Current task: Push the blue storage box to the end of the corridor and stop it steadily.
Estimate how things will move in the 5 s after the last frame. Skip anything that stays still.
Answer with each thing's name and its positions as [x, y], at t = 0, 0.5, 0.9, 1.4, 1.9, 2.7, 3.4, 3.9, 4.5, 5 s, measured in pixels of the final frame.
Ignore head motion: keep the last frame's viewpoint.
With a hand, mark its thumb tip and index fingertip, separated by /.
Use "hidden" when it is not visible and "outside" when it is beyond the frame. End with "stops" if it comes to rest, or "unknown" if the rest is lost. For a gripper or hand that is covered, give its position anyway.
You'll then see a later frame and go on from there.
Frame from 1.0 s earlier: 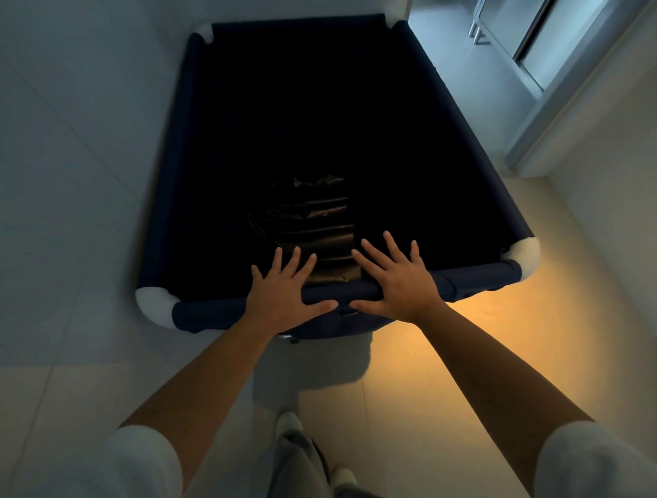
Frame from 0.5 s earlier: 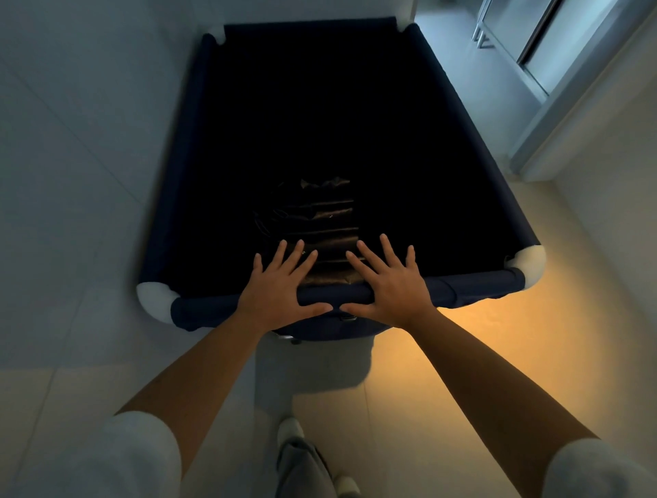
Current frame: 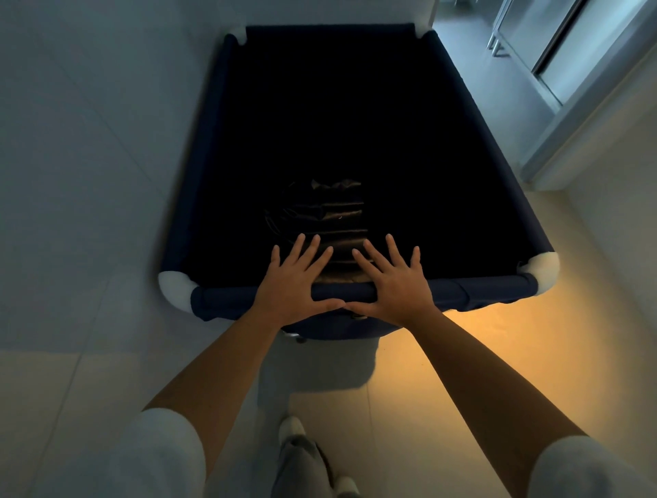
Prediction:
left hand: [343, 300]/[330, 244] [330, 302]/[316, 243] [329, 302]/[316, 240] [293, 295]/[279, 256] [271, 302]/[262, 249] [272, 302]/[263, 248] [273, 301]/[263, 246] [279, 296]/[264, 254] [409, 296]/[392, 251] [409, 295]/[389, 250]
right hand: [343, 302]/[355, 249] [342, 303]/[355, 245] [333, 304]/[345, 245] [299, 305]/[324, 244] [283, 307]/[313, 245] [282, 306]/[314, 244] [284, 306]/[315, 243] [314, 303]/[329, 254] [429, 296]/[435, 249] [427, 295]/[431, 250]

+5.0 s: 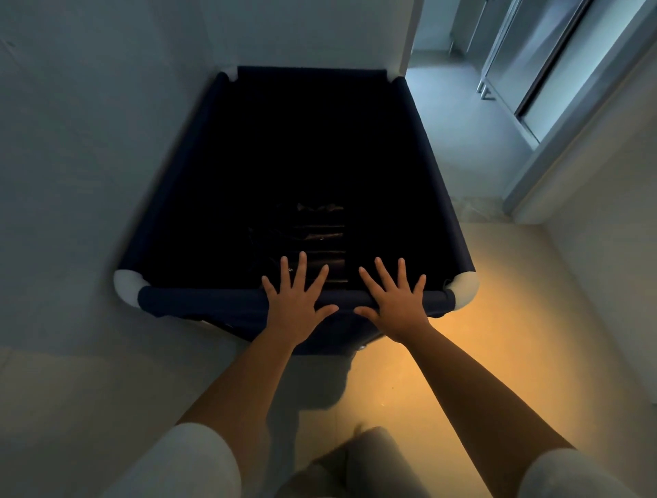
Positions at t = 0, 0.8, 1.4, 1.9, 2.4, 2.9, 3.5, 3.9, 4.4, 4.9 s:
left hand: [337, 304]/[323, 262] [337, 305]/[323, 261] [336, 304]/[323, 261] [349, 302]/[329, 259] [424, 271]/[406, 237] [461, 222]/[441, 190] [411, 181]/[387, 161] [417, 168]/[390, 161] [438, 180]/[405, 182] [436, 171]/[401, 171]
right hand: [354, 304]/[362, 265] [353, 304]/[365, 262] [351, 304]/[364, 263] [357, 303]/[366, 263] [431, 281]/[437, 241] [459, 233]/[453, 199] [422, 177]/[408, 153] [414, 171]/[392, 155] [433, 165]/[398, 157] [435, 168]/[399, 149]

